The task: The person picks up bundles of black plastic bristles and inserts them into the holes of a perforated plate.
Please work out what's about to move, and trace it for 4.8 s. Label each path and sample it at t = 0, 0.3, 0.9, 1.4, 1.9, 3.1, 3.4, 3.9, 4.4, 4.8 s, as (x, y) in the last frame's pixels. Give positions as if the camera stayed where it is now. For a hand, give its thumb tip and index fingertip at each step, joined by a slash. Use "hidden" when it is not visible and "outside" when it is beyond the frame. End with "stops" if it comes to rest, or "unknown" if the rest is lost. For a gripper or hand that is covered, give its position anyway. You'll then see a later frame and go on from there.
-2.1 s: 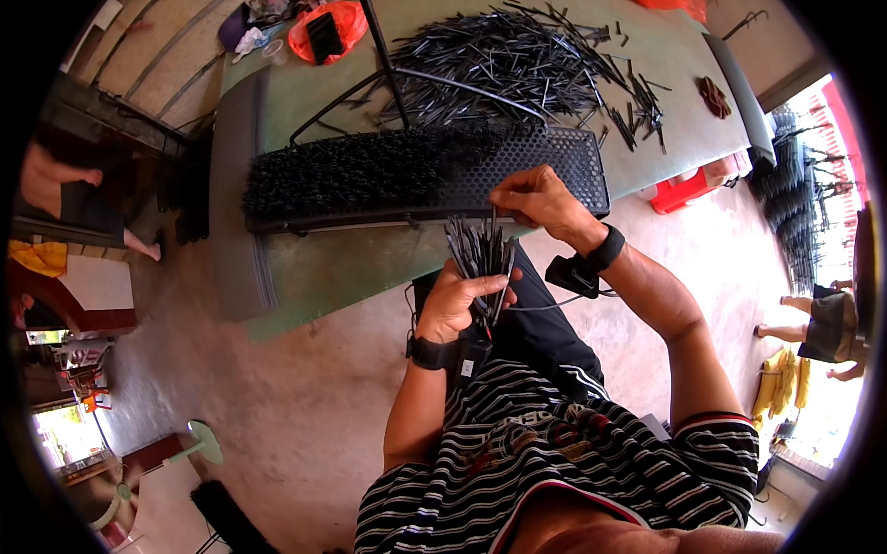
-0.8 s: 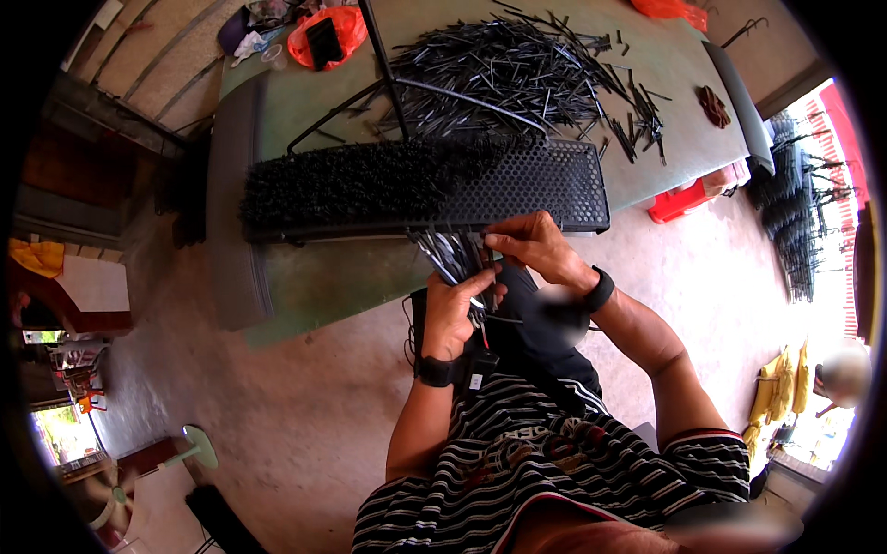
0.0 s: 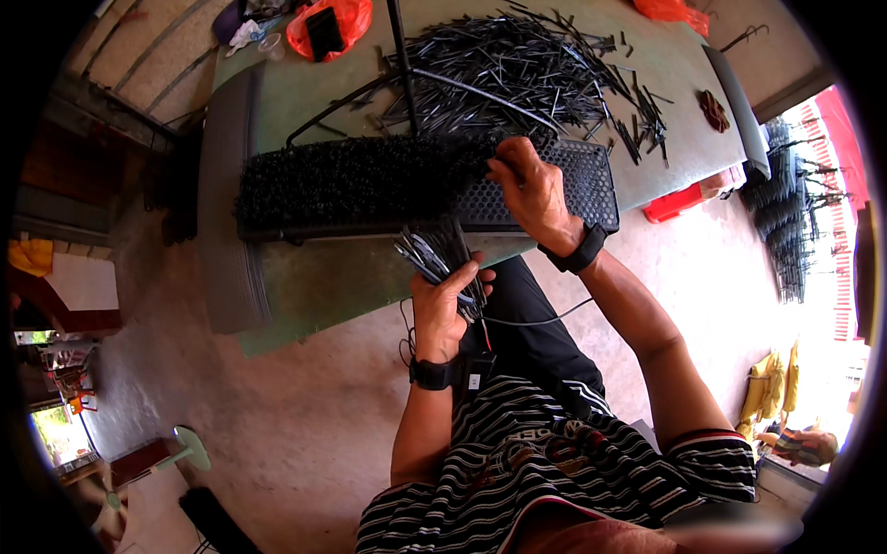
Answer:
bundle of black plastic bristles: (446, 260) (445, 261) (445, 260) (444, 261) (441, 263) (427, 264) (426, 268) (435, 265) stops
left hand: (475, 263)/(469, 253) (472, 266)/(468, 251) (475, 264)/(466, 245) (473, 262)/(468, 253) (468, 264)/(460, 250) (447, 247)/(438, 240) (446, 260)/(438, 247) (465, 265)/(459, 258) stops
right hand: (495, 165)/(503, 155) (490, 163)/(495, 153) (482, 169)/(489, 165) (505, 178)/(508, 160) (484, 164)/(485, 149) (482, 206)/(487, 209) (499, 174)/(502, 164) (478, 182)/(476, 174) (499, 174)/(503, 154) (479, 179)/(481, 165)

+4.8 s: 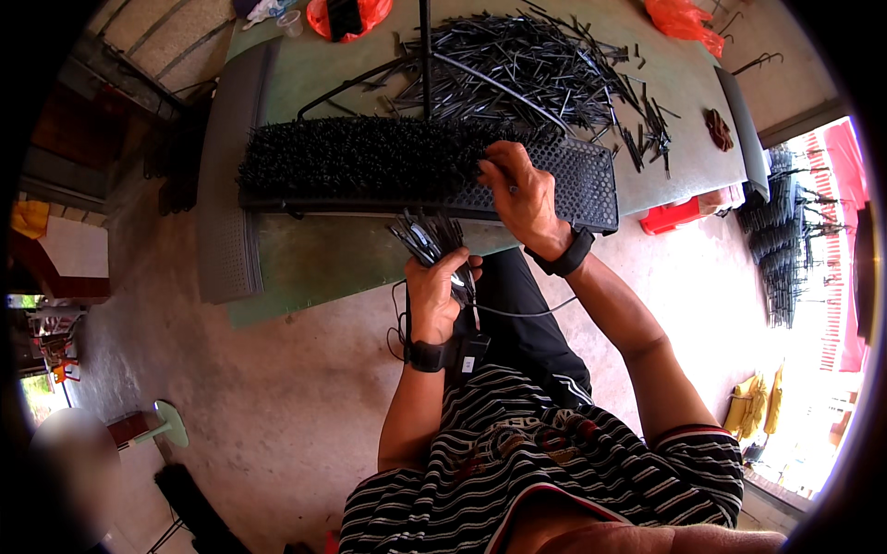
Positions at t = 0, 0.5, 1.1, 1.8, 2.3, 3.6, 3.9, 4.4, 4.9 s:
bundle of black plastic bristles: (437, 247) (443, 244) (435, 247) (459, 248) (448, 246) (451, 247) (449, 247) (447, 247) (472, 249)
left hand: (464, 249)/(459, 243) (476, 248)/(469, 234) (463, 250)/(457, 236) (484, 254)/(485, 238) (470, 243)/(466, 231) (482, 253)/(476, 238) (475, 251)/(472, 236) (476, 250)/(472, 240) (499, 255)/(497, 238)
right hand: (488, 166)/(492, 152) (470, 232)/(475, 221) (476, 177)/(483, 167) (490, 216)/(488, 220) (489, 294)/(489, 256) (484, 216)/(486, 208) (512, 160)/(525, 145) (493, 168)/(499, 163) (531, 154)/(531, 149)

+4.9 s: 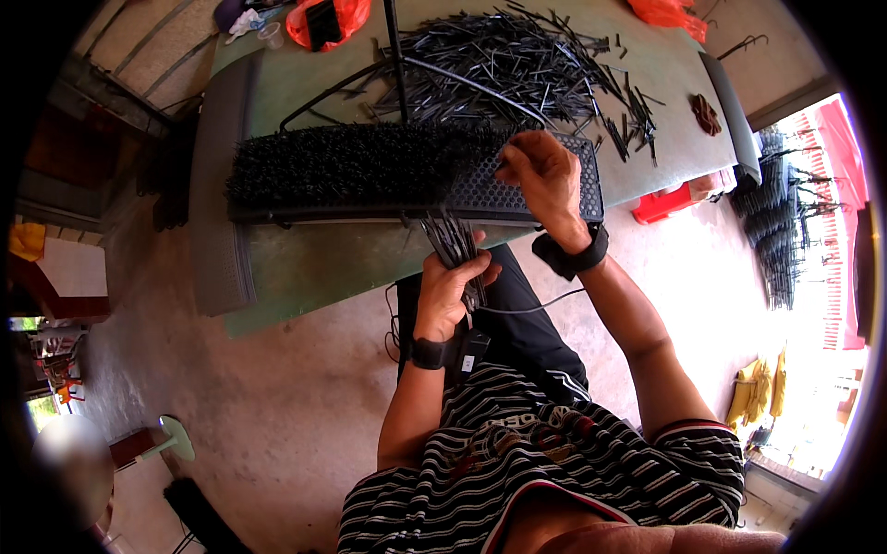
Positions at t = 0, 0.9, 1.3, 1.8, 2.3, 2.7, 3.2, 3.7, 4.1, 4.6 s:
bundle of black plastic bristles: (456, 249) (459, 254) (485, 255) (458, 244) (460, 244) (452, 248) (464, 251) (477, 251) (469, 251) (464, 248)
left hand: (484, 254)/(481, 236) (481, 264)/(481, 249) (498, 273)/(498, 256) (477, 238)/(482, 232) (483, 253)/(486, 242) (475, 252)/(479, 243) (486, 262)/(491, 250) (498, 265)/(503, 254) (490, 264)/(494, 250) (486, 259)/(491, 246)
right hand: (509, 150)/(509, 146) (485, 151)/(489, 144) (474, 220)/(471, 213) (506, 263)/(494, 253) (501, 188)/(498, 189) (510, 148)/(513, 142) (474, 202)/(475, 199) (503, 180)/(498, 180) (525, 132)/(524, 125) (512, 134)/(510, 125)

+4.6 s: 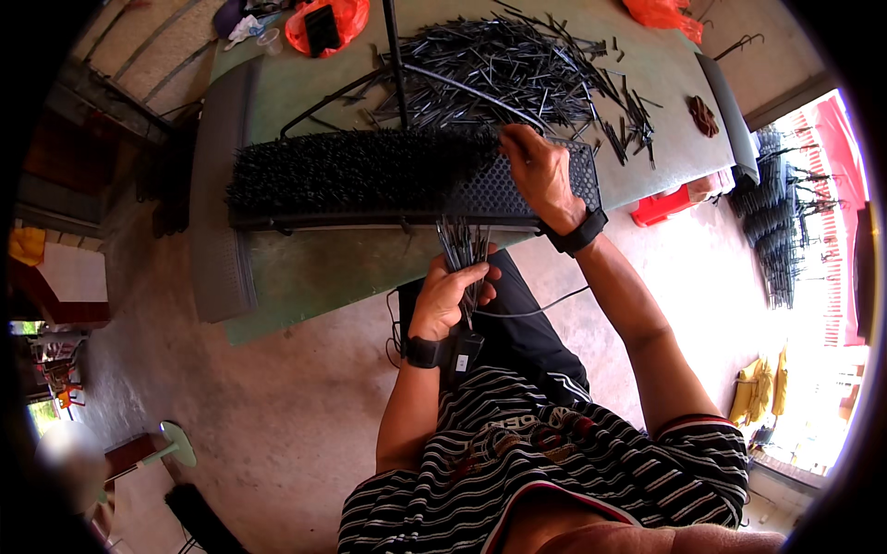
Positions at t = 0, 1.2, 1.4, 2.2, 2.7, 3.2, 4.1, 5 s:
bundle of black plastic bristles: (464, 253) (478, 257) (470, 260) (464, 257) (459, 257) (444, 250) (449, 254) (458, 258)
left hand: (486, 264)/(490, 251) (496, 272)/(502, 258) (490, 271)/(496, 259) (485, 268)/(490, 255) (481, 265)/(484, 252) (473, 248)/(472, 238) (470, 260)/(473, 245) (483, 267)/(485, 251)
right hand: (510, 139)/(508, 130) (489, 190)/(486, 190) (510, 154)/(517, 143) (481, 181)/(490, 175) (496, 170)/(495, 182) (478, 195)/(488, 203) (495, 157)/(501, 154) (478, 180)/(479, 184)

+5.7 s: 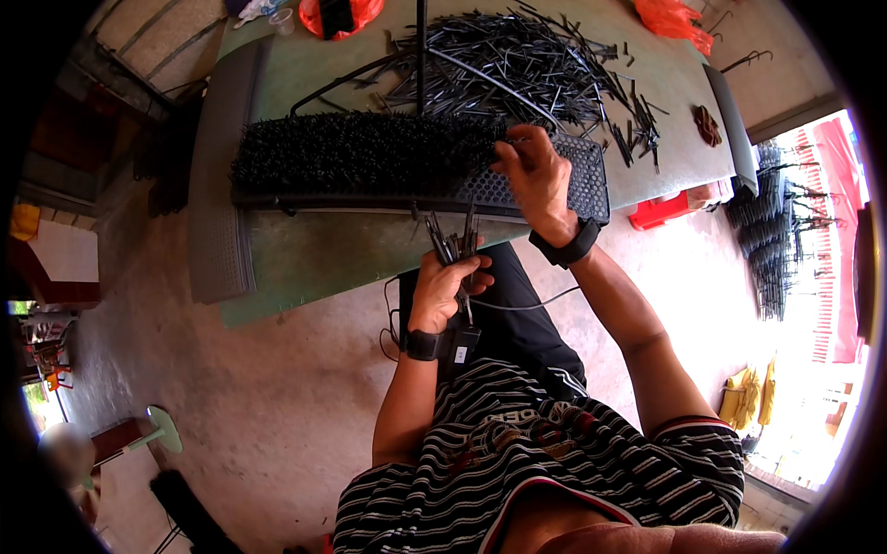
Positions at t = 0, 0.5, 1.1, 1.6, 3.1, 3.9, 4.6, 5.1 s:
left hand: (478, 259)/(479, 241) (478, 257)/(479, 239) (477, 251)/(480, 235) (479, 245)/(482, 237) (481, 237)/(483, 231) (496, 243)/(500, 233) (479, 239)/(484, 227) (483, 247)/(483, 234)
right hand: (501, 145)/(509, 136) (475, 173)/(475, 163) (480, 208)/(483, 205) (520, 155)/(523, 147) (524, 156)/(529, 141) (491, 209)/(488, 209) (495, 215)/(498, 219) (505, 167)/(512, 158)

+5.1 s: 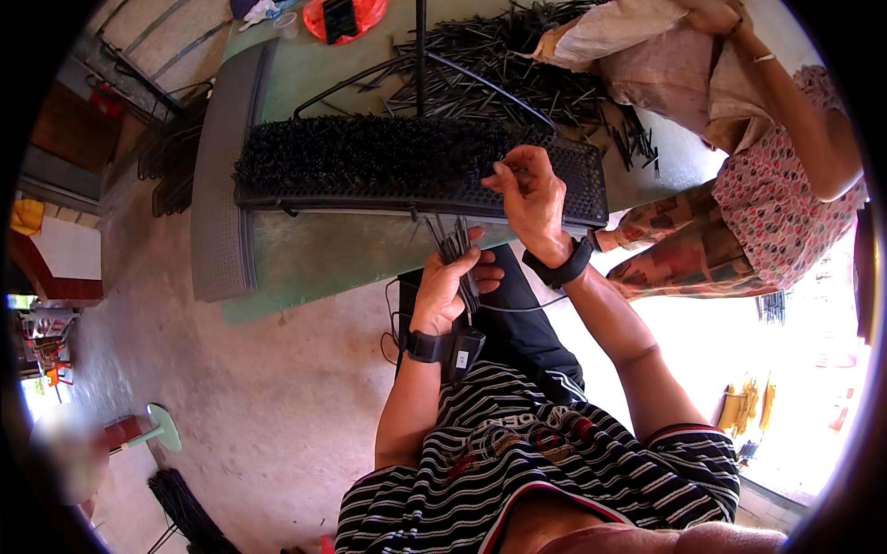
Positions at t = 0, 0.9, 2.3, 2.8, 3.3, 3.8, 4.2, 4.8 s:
bundle of black plastic bristles: (456, 249) (454, 244) (461, 254) (470, 263) (468, 243) (463, 241) (462, 246) (478, 249)
left hand: (480, 245)/(481, 233) (483, 246)/(477, 228) (480, 253)/(485, 241) (495, 269)/(497, 266) (488, 250)/(492, 232) (481, 248)/(484, 230) (481, 251)/(483, 242) (502, 254)/(498, 246)
right hand: (501, 166)/(508, 157) (476, 205)/(483, 201) (505, 173)/(507, 161) (483, 247)/(484, 245) (500, 181)/(496, 183) (497, 164)/(500, 158) (468, 219)/(474, 214) (477, 232)/(485, 233)

